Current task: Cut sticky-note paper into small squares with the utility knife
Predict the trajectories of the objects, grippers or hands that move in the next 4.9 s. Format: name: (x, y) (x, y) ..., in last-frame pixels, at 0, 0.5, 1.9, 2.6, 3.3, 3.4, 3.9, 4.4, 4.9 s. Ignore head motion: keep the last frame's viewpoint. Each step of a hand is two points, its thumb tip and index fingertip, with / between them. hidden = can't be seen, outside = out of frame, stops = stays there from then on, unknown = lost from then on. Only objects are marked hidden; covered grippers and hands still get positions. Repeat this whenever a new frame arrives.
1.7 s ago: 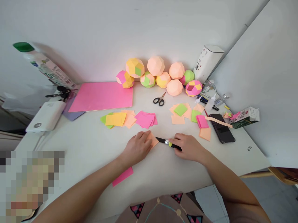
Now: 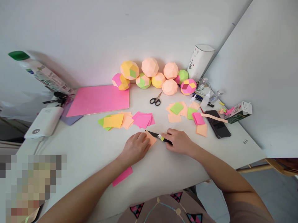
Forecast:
black and lime utility knife: (165, 140) (178, 139) (176, 142) (176, 143) (176, 143) (177, 142) (178, 139) (174, 143) (175, 140)
folded peach sticky note: (151, 139) (151, 140) (149, 140) (149, 141) (148, 140) (148, 140) (148, 140) (146, 139) (142, 131)
left hand: (148, 141)/(146, 145) (151, 146)/(146, 146) (144, 142)/(146, 144) (144, 140)/(145, 141) (147, 143)/(146, 141) (146, 141)/(146, 141) (139, 137)/(143, 138) (150, 145)/(146, 139) (140, 134)/(139, 138)
right hand: (168, 142)/(162, 135) (182, 140)/(171, 137) (181, 143)/(170, 141) (181, 144)/(170, 142) (181, 143)/(170, 141) (181, 143)/(170, 141) (183, 140)/(172, 138) (178, 143)/(168, 141) (179, 140)/(170, 138)

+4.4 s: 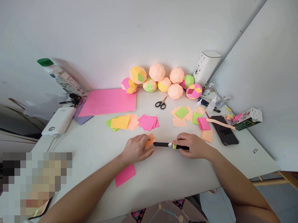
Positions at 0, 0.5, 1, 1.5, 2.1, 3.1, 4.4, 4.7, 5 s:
black and lime utility knife: (178, 147) (179, 144) (180, 143) (180, 144) (180, 144) (181, 144) (184, 139) (184, 143) (182, 146)
folded peach sticky note: (150, 141) (147, 133) (134, 135) (136, 141) (129, 120) (126, 120) stops
pink sticky note: (125, 175) (125, 175) (125, 175) (125, 175) (125, 175) (129, 168) (157, 145) (152, 143) (152, 142)
left hand: (154, 148)/(150, 142) (144, 136)/(143, 141) (131, 141)/(136, 142) (129, 145)/(139, 146) (121, 128)/(127, 125) (132, 187)/(124, 188) (153, 153)/(156, 149) (145, 143)/(154, 145) (153, 146)/(155, 142)
right hand: (182, 147)/(171, 145) (183, 144)/(174, 142) (184, 144)/(174, 141) (185, 145)/(174, 142) (185, 145)/(174, 142) (185, 145)/(174, 142) (188, 141)/(179, 136) (189, 144)/(177, 141) (187, 147)/(175, 145)

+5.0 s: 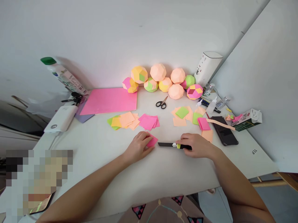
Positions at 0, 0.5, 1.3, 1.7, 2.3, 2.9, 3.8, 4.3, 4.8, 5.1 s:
black and lime utility knife: (182, 146) (178, 145) (180, 142) (180, 141) (180, 150) (180, 149) (180, 149) (178, 152) stops
pink sticky note: (152, 142) (151, 140) (142, 131) (141, 138) (152, 142) (153, 143) (153, 143) (156, 144) (156, 143) hidden
left hand: (153, 145)/(155, 141) (152, 144)/(156, 137) (143, 133)/(146, 132) (141, 137)/(146, 133) (149, 143)/(155, 141) (150, 143)/(156, 141) (151, 143)/(155, 141) (159, 163)/(158, 141) (159, 171)/(159, 141) unknown
right hand: (186, 147)/(175, 145) (182, 146)/(172, 142) (185, 143)/(174, 139) (185, 143)/(174, 138) (185, 150)/(174, 148) (185, 149)/(174, 147) (184, 150)/(174, 147) (183, 153)/(173, 150) stops

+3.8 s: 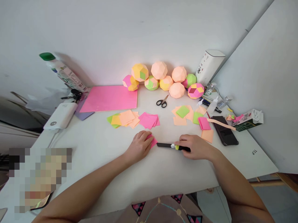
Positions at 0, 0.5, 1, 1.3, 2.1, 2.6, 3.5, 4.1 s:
black and lime utility knife: (180, 148) (179, 151) (179, 152) (177, 151) (174, 147) (171, 144) (176, 143) (178, 143)
pink sticky note: (153, 142) (156, 143) (157, 143) hidden hidden (157, 143) (153, 138) (151, 120)
left hand: (151, 142)/(155, 140) (159, 162)/(158, 140) (159, 170)/(159, 139) unknown
right hand: (184, 149)/(174, 146) (183, 153)/(173, 149) (183, 154)/(173, 149) (181, 154)/(172, 148) (176, 149)/(169, 143) (172, 146)/(165, 139) (179, 145)/(170, 141) (182, 144)/(172, 139)

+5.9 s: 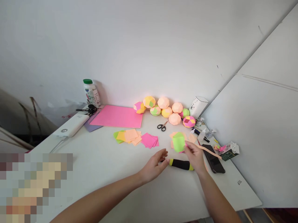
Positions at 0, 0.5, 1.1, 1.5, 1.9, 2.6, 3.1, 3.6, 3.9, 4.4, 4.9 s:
bunch of folded pink and green notes: (179, 144) (159, 163) (154, 161) (153, 161) (154, 162) (152, 167) (153, 170) hidden hidden hidden hidden
folded peach sticky note: hidden hidden (200, 165) (206, 172) (197, 156) (158, 164) (156, 161) (151, 169) (151, 169) (151, 170) (148, 180)
small green paper square with peach backing: (178, 136) (178, 136) (178, 136) (178, 136) (178, 136) (177, 137) (169, 142) (156, 150) (161, 150) (156, 156) (159, 165)
left hand: (171, 159)/(170, 151) (162, 161)/(163, 162) (160, 161)/(164, 158) (160, 161)/(163, 158) (160, 159)/(164, 158) (162, 160)/(165, 160) (154, 147)/(164, 157) (149, 143)/(164, 156) (148, 142)/(164, 152) (151, 145)/(161, 152) (161, 174)/(164, 173)
right hand: (184, 146)/(180, 143) (191, 152)/(194, 155) (198, 158)/(198, 156) (203, 161)/(198, 157) (197, 148)/(194, 145) (176, 140)/(176, 137) (172, 146)/(169, 144) (167, 151)/(162, 153) (169, 148)/(166, 150) (159, 164)/(156, 164) (156, 164)/(154, 158)

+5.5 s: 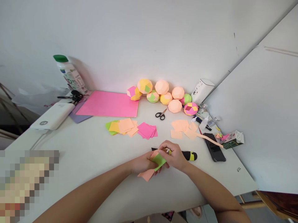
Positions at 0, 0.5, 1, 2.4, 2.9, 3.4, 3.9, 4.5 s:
small green paper square with peach backing: (159, 161) (160, 157) (159, 157) (158, 156) stops
long thin peach paper strip: (211, 140) (211, 140) (211, 140) (215, 132) (212, 125) (210, 135) stops
left hand: (161, 168)/(166, 169) (163, 166)/(166, 166) (161, 167)/(164, 165) (160, 165)/(164, 164) (160, 165)/(164, 164) (161, 165)/(164, 163) stops
right hand: (160, 150)/(159, 152) (192, 124)/(191, 122) (193, 122)/(194, 124) (218, 131)/(214, 128) (216, 126)/(216, 126) (185, 135)/(186, 127) (176, 127)/(179, 119) (179, 126)/(183, 119)

